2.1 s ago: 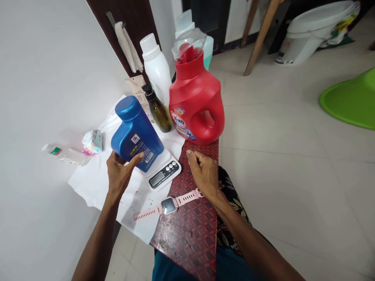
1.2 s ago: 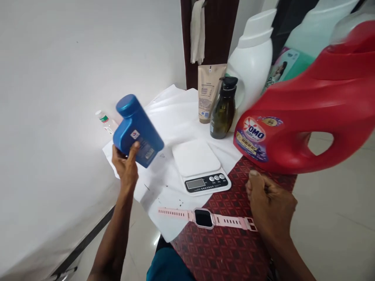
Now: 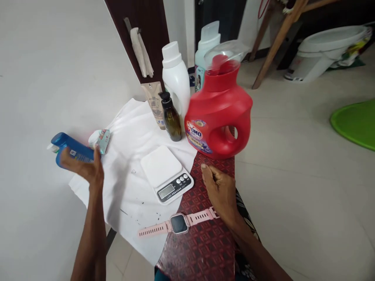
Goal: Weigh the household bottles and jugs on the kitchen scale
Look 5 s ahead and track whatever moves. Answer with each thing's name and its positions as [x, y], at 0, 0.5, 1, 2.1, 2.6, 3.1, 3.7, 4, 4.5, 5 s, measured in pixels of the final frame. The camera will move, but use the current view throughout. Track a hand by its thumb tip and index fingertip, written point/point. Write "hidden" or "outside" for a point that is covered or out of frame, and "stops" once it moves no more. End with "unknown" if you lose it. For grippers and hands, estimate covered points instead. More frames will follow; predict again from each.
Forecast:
dark olive pump bottle: [171, 119] [170, 116] [140, 130] [146, 148] [103, 167] [97, 158] [91, 151] stops
beige squeeze tube: [155, 103] [155, 103] [155, 103] [155, 103] [155, 103] [155, 103] [155, 103] [155, 103] [143, 110] [139, 148]
left hand: [100, 148]/[73, 148] [181, 119]/[169, 114] [154, 134]/[143, 128] [167, 165]/[140, 137] [121, 166]/[112, 167] unknown

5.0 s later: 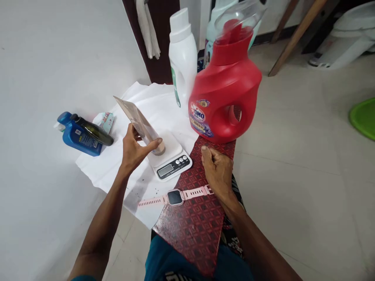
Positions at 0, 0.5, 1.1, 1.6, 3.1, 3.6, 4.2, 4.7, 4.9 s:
beige squeeze tube: [141, 125] [141, 124] [128, 127] [83, 139] [84, 132] stops
red OMO detergent jug: [225, 90] [225, 90] [225, 90] [225, 90] hidden [159, 91] [140, 117] stops
left hand: [161, 140]/[145, 127] [159, 148]/[134, 124] [153, 140]/[137, 139] [104, 143]/[93, 150] unknown
right hand: [204, 147]/[207, 164] [204, 147]/[205, 164] [202, 148]/[205, 165] [200, 149]/[203, 165] [199, 151]/[198, 161] [201, 148]/[208, 164] stops

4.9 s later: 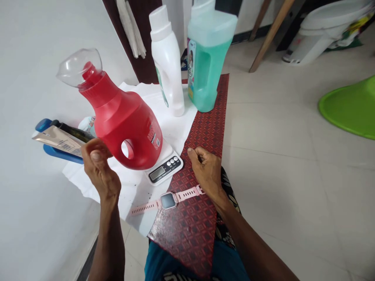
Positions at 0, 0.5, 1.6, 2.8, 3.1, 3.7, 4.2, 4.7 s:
red OMO detergent jug: [124, 125] [123, 123] [93, 113] [70, 105] stops
white jug with green label: [168, 64] [168, 64] [168, 64] [137, 69] [92, 76] [121, 122] [120, 125] [119, 125]
left hand: [92, 152]/[104, 146] [107, 131]/[116, 151] [91, 111]/[91, 124] [123, 65]/[122, 93] [61, 84]/[75, 115] [100, 129]/[100, 148] [108, 140]/[110, 149] [112, 142]/[95, 138]
right hand: [189, 149]/[199, 165] [188, 150]/[199, 166] [190, 147]/[198, 163] [191, 147]/[198, 162] [190, 148]/[197, 163] [189, 148]/[198, 164] [194, 144]/[186, 132] [192, 149]/[186, 151]

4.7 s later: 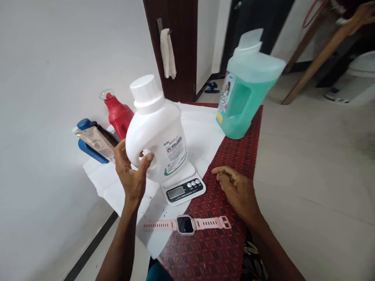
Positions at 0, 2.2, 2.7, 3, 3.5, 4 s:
white jug with green label: [157, 137] [129, 154] stops
translucent jug of green liquid: [247, 87] [263, 77] [254, 85] [246, 90] [175, 111] [152, 133]
left hand: [150, 151]/[132, 144] [291, 79]/[258, 98] [277, 68]/[259, 94] [257, 62]/[235, 95] [173, 108]/[156, 136] [146, 138]/[135, 157]

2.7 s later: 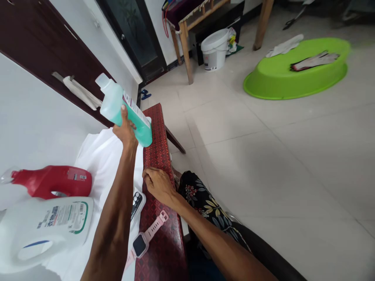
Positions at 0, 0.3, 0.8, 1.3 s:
translucent jug of green liquid: [125, 112] [116, 121] [58, 172] [59, 196]
left hand: [120, 103]/[127, 118] [94, 113]/[105, 131] [11, 197]/[37, 210] [23, 221]/[44, 232]

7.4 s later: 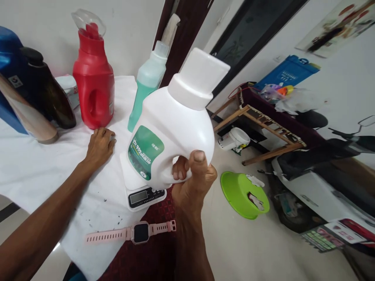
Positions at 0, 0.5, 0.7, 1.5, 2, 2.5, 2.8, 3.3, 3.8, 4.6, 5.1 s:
white jug with green label: [172, 133] [211, 118] [214, 121] [208, 122] stops
translucent jug of green liquid: [148, 84] [148, 84] [148, 84] [147, 91] [155, 99] [188, 96] [195, 121] [182, 129] [184, 128] [195, 109] [186, 110]
right hand: [193, 151]/[187, 175] [225, 118]/[215, 135] [230, 116]/[220, 130] [135, 97]/[143, 101] [153, 90]/[154, 109] [206, 94]/[193, 120] [235, 126]/[209, 153] [206, 147]/[191, 170] [235, 158]/[200, 157] [218, 111]/[200, 137] [197, 99]/[193, 113]

